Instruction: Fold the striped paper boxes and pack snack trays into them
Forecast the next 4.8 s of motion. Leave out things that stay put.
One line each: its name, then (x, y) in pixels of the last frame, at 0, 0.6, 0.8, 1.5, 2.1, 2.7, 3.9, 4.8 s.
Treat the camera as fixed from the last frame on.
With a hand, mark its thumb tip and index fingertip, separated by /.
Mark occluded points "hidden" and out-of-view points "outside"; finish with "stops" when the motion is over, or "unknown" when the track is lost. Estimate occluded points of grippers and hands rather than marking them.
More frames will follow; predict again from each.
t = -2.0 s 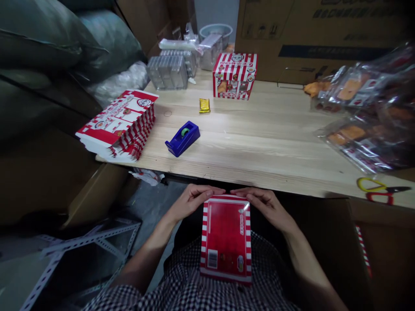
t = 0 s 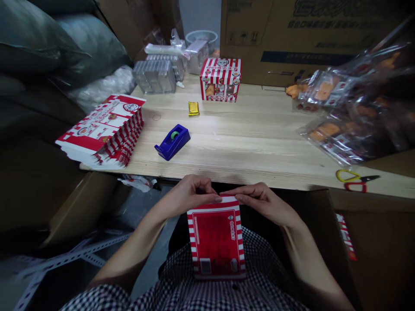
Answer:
red and white striped paper box: (217, 238) (218, 238) (218, 238) (219, 238) (218, 236) (231, 208) (219, 202) (196, 211)
left hand: (220, 200)/(212, 203) (224, 197)/(224, 199) (224, 199)/(229, 201) (204, 198)/(213, 196) (204, 210)/(211, 198) (170, 157)/(170, 148) (159, 160)/(159, 162) (193, 198)/(175, 186)
right hand: (237, 199)/(225, 193) (236, 195)/(227, 194) (238, 203)/(231, 199) (231, 204)/(222, 198) (232, 202)/(224, 202) (244, 185)/(241, 178) (239, 196)/(235, 190) (208, 209)/(194, 199)

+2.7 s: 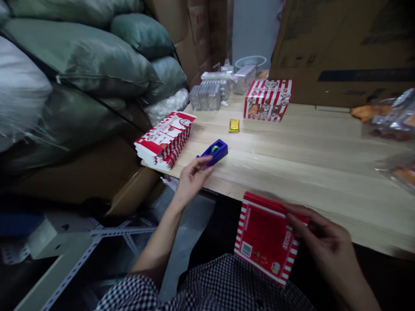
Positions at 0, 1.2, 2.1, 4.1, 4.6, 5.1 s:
red and white striped paper box: (268, 238) (256, 227) (228, 228) hidden hidden hidden
red and white striped paper box: (165, 132) (165, 132) (165, 132) (165, 132) (166, 130) (262, 177)
left hand: (213, 168)/(213, 159) (201, 168)/(200, 169) (228, 213)/(210, 195) (256, 219)/(273, 204) (165, 149)/(162, 148) (217, 217)/(230, 198)
right hand: (289, 216)/(284, 207) (281, 227)/(276, 218) (241, 230)/(230, 215) unknown

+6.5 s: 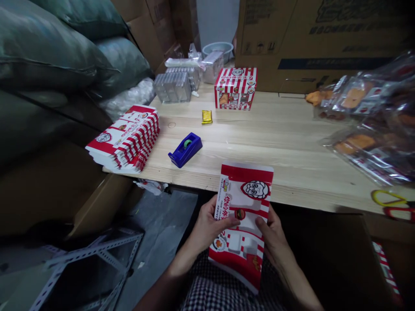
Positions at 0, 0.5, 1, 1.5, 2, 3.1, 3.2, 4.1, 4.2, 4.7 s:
red and white striped paper box: (240, 225) (232, 207) (258, 220) (239, 229) (242, 220) (235, 233) (235, 231) (240, 239) stops
left hand: (241, 221)/(234, 205) (223, 198)/(225, 195) (229, 197)/(224, 172) (225, 200)/(214, 179) (217, 201)/(214, 181) (216, 193)/(219, 197) (216, 195)/(220, 198) (225, 199)/(225, 202) (230, 199)/(228, 200) (232, 197)/(236, 193)
right hand: (255, 215)/(253, 198) (251, 204)/(262, 185) (274, 192)/(269, 183) (257, 209)/(271, 181) (262, 203)/(267, 179) (253, 194)/(254, 198) (253, 196)/(254, 198) (256, 203)/(257, 205) (254, 203)/(255, 200) (250, 199)/(251, 196)

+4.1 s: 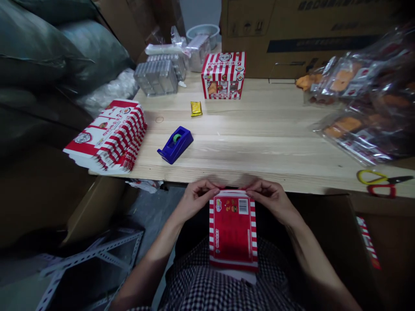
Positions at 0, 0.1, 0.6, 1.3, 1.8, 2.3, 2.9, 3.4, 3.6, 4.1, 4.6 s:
red and white striped paper box: (233, 232) (234, 231) (233, 231) (236, 237) (238, 235) (236, 238) (235, 238) (233, 240) (234, 240) (233, 242) (230, 243)
left hand: (217, 192)/(218, 195) (222, 192)/(221, 193) (224, 189)/(229, 185) (222, 210)/(234, 195) (222, 210)/(232, 202) (224, 203)/(227, 202) (233, 215)/(239, 212) (242, 223)/(247, 211) (244, 220)/(245, 214) (240, 227)/(241, 216) (239, 224)/(236, 219)
right hand: (249, 194)/(250, 195) (246, 193)/(247, 191) (243, 190)/(243, 187) (255, 203)/(245, 195) (253, 200)/(244, 198) (251, 208)/(247, 199) (248, 212)/(246, 195) (247, 216)/(246, 196) (249, 215)/(253, 197) (247, 216)/(249, 205) (243, 216)/(248, 196)

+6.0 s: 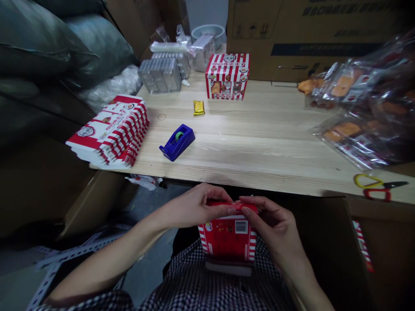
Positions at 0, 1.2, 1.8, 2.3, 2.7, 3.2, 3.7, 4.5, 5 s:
red and white striped paper box: (228, 236) (229, 225) (229, 216) (226, 217) (236, 210) (232, 211) (232, 205) (228, 201) (228, 200)
left hand: (240, 212)/(240, 213) (215, 194)/(222, 181) (208, 198)/(217, 191) (206, 198)/(209, 189) (180, 162)/(173, 145) (170, 146)/(166, 149) (164, 153)/(162, 156) (218, 195)/(220, 203) (218, 191)/(204, 193)
right hand: (244, 209)/(242, 201) (247, 194)/(238, 187) (248, 198)/(245, 189) (243, 205)/(242, 197) (254, 198)/(255, 190) (254, 200)/(255, 192) (253, 199)/(257, 191) (239, 220)/(235, 212) (243, 209)/(245, 203)

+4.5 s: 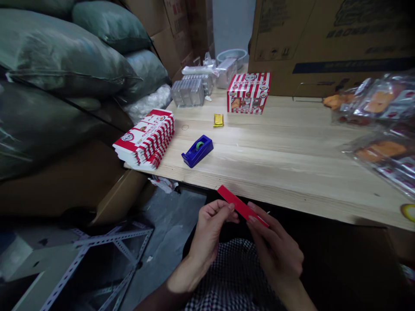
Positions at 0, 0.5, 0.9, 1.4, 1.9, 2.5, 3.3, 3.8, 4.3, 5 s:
red and white striped paper box: (243, 210) (242, 209) (255, 197) (245, 168) (246, 165) (247, 165) (253, 161) (247, 169) (250, 182) (251, 185)
clear plastic-wrapped snack tray: (386, 160) (386, 160) (386, 160) (413, 156) (350, 142) (345, 140) (222, 151) (184, 186) (190, 182) (186, 180)
left hand: (233, 203)/(235, 211) (233, 199)/(219, 200) (230, 190)/(233, 190) (233, 160)/(230, 153) (231, 175)/(233, 166) (238, 179)/(243, 173) (207, 172)/(203, 166) (180, 193)/(177, 186) (187, 182)/(183, 177) (184, 179)/(176, 175)
right hand: (253, 231)/(250, 221) (258, 221)/(260, 214) (295, 192)/(296, 191) (346, 148)/(361, 143) (317, 148)/(318, 143) (315, 142)/(316, 138) (260, 176)/(259, 157) (246, 189)/(226, 161) (247, 206)/(227, 172) (241, 202)/(229, 172)

